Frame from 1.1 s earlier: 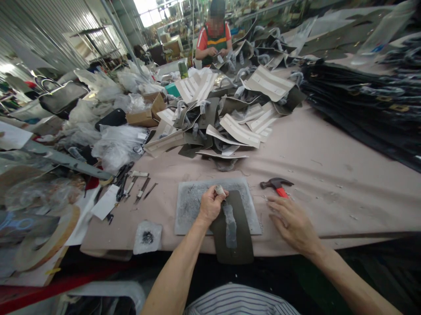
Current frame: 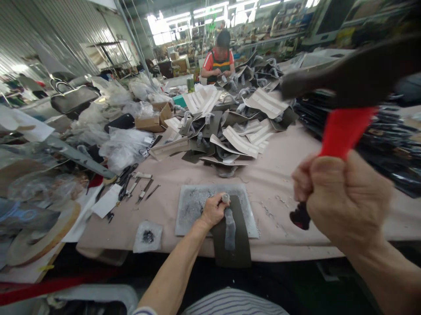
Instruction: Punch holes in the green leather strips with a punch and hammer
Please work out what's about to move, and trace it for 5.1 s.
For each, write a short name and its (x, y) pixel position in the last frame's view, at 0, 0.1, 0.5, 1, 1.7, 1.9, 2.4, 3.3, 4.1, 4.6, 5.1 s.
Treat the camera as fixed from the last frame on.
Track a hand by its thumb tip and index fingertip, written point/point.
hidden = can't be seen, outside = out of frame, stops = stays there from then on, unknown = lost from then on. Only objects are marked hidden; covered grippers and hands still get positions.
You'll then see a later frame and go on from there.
claw hammer with red and black handle: (297, 177) (301, 173) (272, 207) (285, 220) (285, 220) (285, 220) (282, 218) (383, 137) (288, 216) stops
metal hole punch: (226, 200) (226, 201) (226, 202) (218, 193) (219, 192) (220, 194) (224, 194) (228, 196) (225, 197) (209, 195) (211, 192)
green leather panel with wrapped handle: (232, 232) (232, 233) (231, 233) (228, 226) (232, 224) (231, 225) (234, 226) (234, 226) (227, 227) (234, 213) hidden
left hand: (226, 204)/(230, 204) (226, 204)/(229, 204) (227, 205)/(230, 204) (226, 198)/(223, 197) (225, 194)/(223, 192) (225, 195)/(224, 193) (226, 198)/(227, 195) (228, 200)/(231, 197) (229, 201)/(230, 198) (216, 195)/(214, 197) unknown

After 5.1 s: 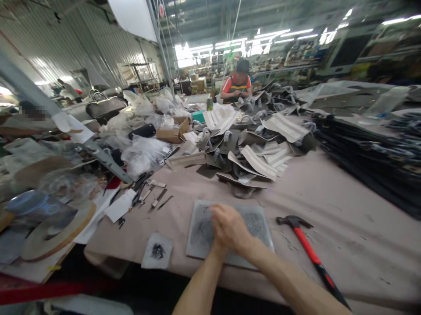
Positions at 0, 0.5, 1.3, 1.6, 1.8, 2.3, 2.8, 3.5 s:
metal hole punch: (228, 211) (230, 208) (224, 211) (234, 209) (235, 209) (238, 211) stops
green leather panel with wrapped handle: (241, 184) (243, 187) (251, 253) (252, 254) (242, 253) (250, 251) (248, 251) (250, 254)
right hand: (208, 222)/(204, 215) (245, 198)/(243, 200) (250, 242)/(250, 247) (245, 248)/(244, 232) (244, 240)/(239, 236) (245, 261)/(243, 236) (242, 258)/(245, 236) (286, 250)/(288, 241)

